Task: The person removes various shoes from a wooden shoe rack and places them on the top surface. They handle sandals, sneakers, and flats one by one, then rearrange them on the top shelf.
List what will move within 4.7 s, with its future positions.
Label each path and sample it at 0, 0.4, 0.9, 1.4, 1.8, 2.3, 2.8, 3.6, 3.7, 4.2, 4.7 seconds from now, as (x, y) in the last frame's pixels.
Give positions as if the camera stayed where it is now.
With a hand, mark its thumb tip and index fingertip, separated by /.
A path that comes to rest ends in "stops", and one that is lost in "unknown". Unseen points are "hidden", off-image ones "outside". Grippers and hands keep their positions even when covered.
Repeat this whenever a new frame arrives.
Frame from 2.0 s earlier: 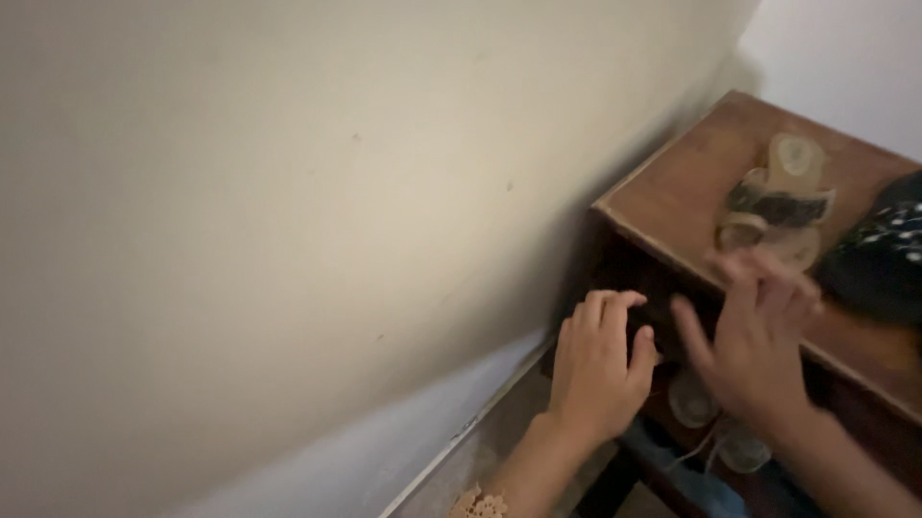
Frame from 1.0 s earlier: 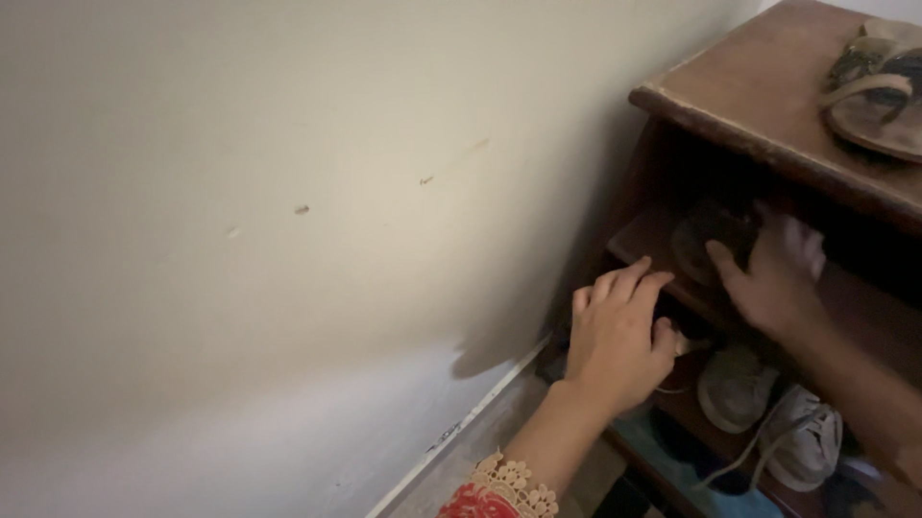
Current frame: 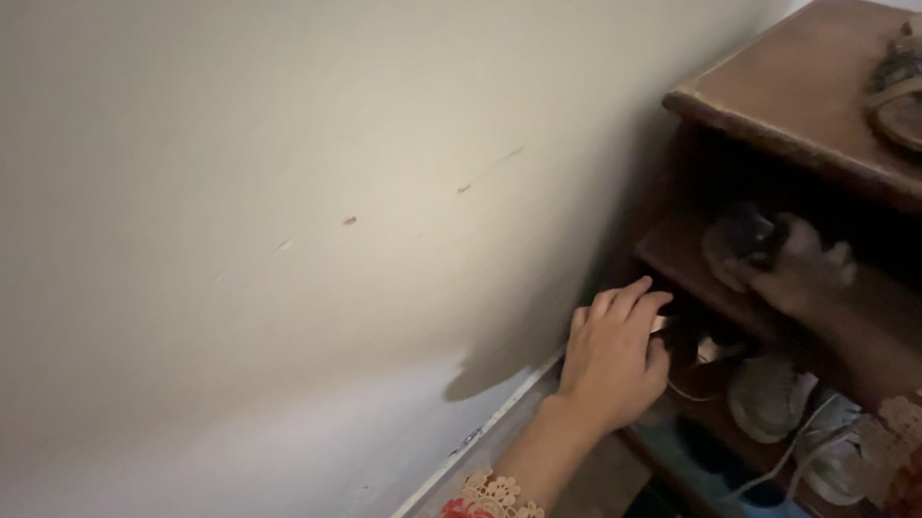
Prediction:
tan toe-ring sandal with dark strap: (746, 242) (697, 273) (604, 344) outside outside outside outside stops
left hand: (656, 343)/(664, 296) (628, 358)/(628, 305) (551, 266)/(540, 233) outside unknown
right hand: (728, 270)/(786, 221) (669, 302)/(715, 262) (582, 430)/(609, 347) outside outside outside outside (732, 427)/(736, 371) (708, 415)/(713, 361) (728, 287)/(747, 256) (779, 282)/(800, 241)

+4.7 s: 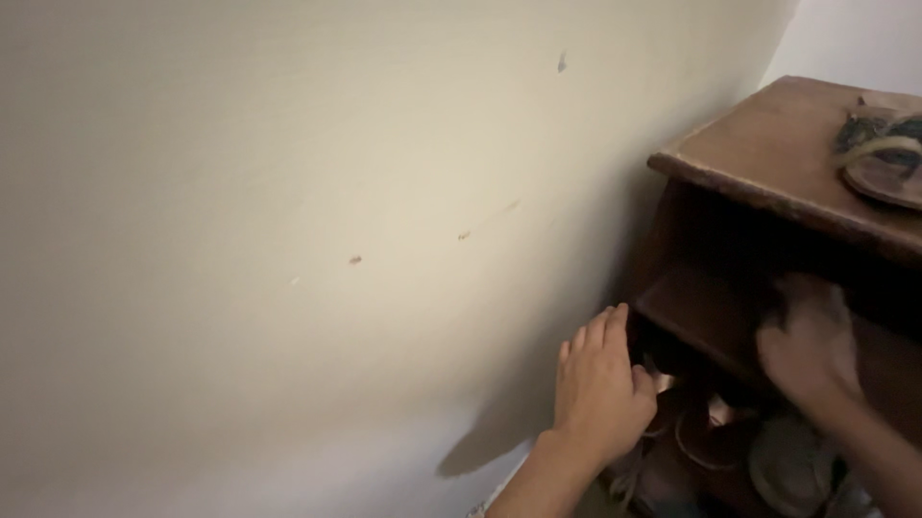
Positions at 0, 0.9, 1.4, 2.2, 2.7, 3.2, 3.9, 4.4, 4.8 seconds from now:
left hand: (636, 368)/(614, 303) outside/(735, 453) outside outside outside outside unknown
right hand: (769, 317)/(783, 277) (751, 513)/(795, 446) outside outside outside outside unknown

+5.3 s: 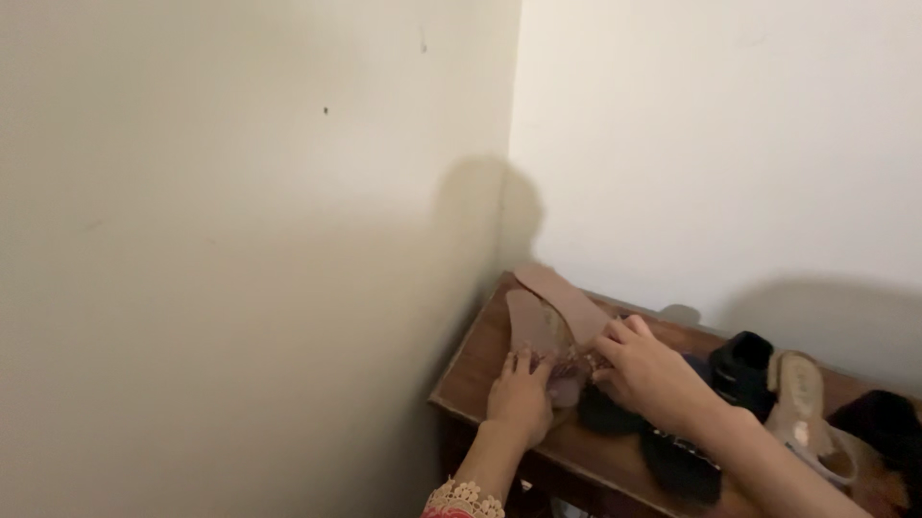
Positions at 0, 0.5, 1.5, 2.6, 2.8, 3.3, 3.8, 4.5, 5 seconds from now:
pink beaded sandal: (539, 342) (536, 343) (531, 324) stops
pink beaded sandal: (576, 317) (581, 337) (588, 344) stops
left hand: (549, 396)/(551, 352) (546, 400)/(540, 352) outside outside outside outside outside outside outside
right hand: (600, 378)/(591, 351) (577, 384)/(584, 337) outside outside outside outside outside outside outside

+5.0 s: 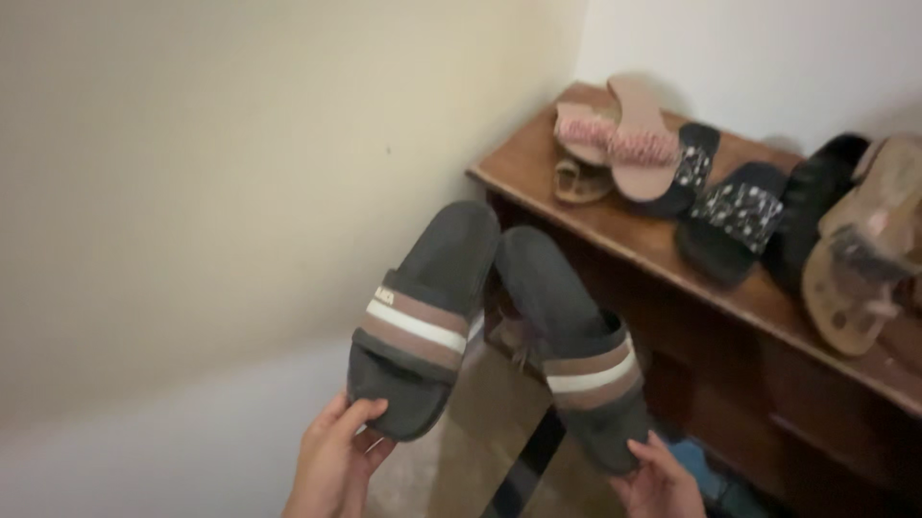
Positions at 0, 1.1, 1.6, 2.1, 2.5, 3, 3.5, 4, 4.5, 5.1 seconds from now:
black slide with striped strap: (425, 319) (704, 188) (705, 188) (744, 151) stops
black slide with striped strap: (576, 350) (768, 118) (721, 101) (698, 99) (697, 74) (634, 104) (636, 94) (644, 85) (644, 85) hidden
left hand: (377, 404)/(382, 380) (730, 206)/(696, 205) (728, 214)/(689, 209) (680, 238)/(670, 224) (653, 230)/(636, 223) (629, 245)/(625, 232) (620, 241)/(607, 232) (605, 265)/(600, 250) (585, 353)/(577, 340) (564, 417)/(559, 410)
right hand: (633, 441)/(626, 419) (820, 184)/(805, 183) (737, 123)/(741, 127) (680, 123)/(684, 138) (685, 85)/(676, 99) (614, 153)/(616, 157) (647, 119)/(626, 168) (619, 179)/(618, 205) (583, 398)/(598, 399) (572, 468)/(586, 453)

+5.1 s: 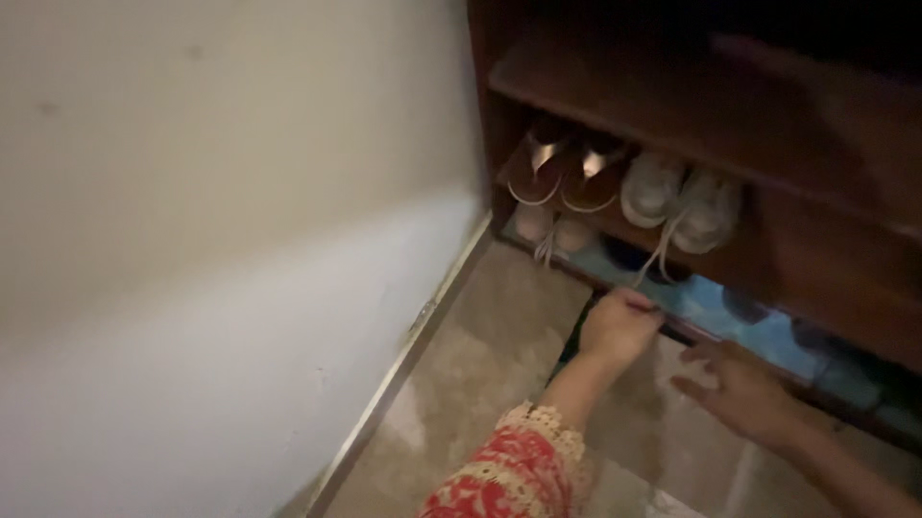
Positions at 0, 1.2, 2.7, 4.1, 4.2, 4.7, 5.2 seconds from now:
white lace-up sneaker: (651, 189) (655, 196) (687, 161) hidden hidden hidden hidden
white lace-up sneaker: (706, 210) (704, 221) (817, 237) hidden hidden hidden hidden
left hand: (659, 314)/(645, 306) (673, 238)/(655, 206) (705, 276)/(636, 214) unknown
right hand: (674, 382)/(687, 360) (683, 248)/(753, 228) (794, 309)/(774, 308) unknown

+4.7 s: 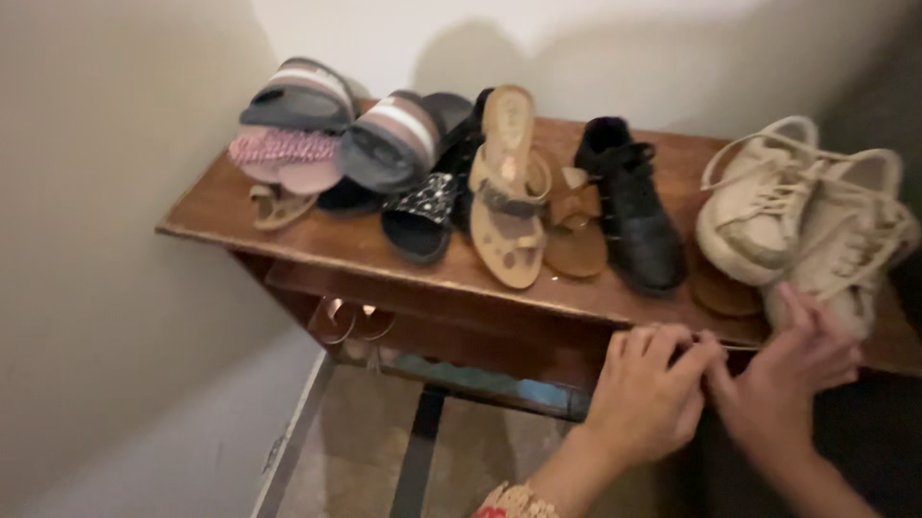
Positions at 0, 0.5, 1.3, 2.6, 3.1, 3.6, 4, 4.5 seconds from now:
brown flip-flop with metallic strap: (333, 318) (333, 318) (333, 318) (333, 318) (343, 324) (326, 366) (240, 404) (52, 340)
brown flip-flop with metallic strap: (372, 321) (372, 321) (372, 321) (372, 321) (380, 334) (364, 369) (326, 398) (200, 334)
left hand: (693, 385)/(711, 349) (488, 455)/(494, 417) (322, 475)/(328, 435) (324, 342)/(308, 312) (337, 343)/(333, 319) (327, 375)/(321, 364) (239, 419)/(232, 410) (67, 391)/(47, 378)
right hand: (712, 340)/(787, 294) (514, 458)/(507, 410) (415, 467)/(418, 421) (348, 348)/(363, 314) (370, 338)/(382, 321) (362, 355)/(368, 356) (330, 397)/(337, 395) (213, 354)/(218, 352)

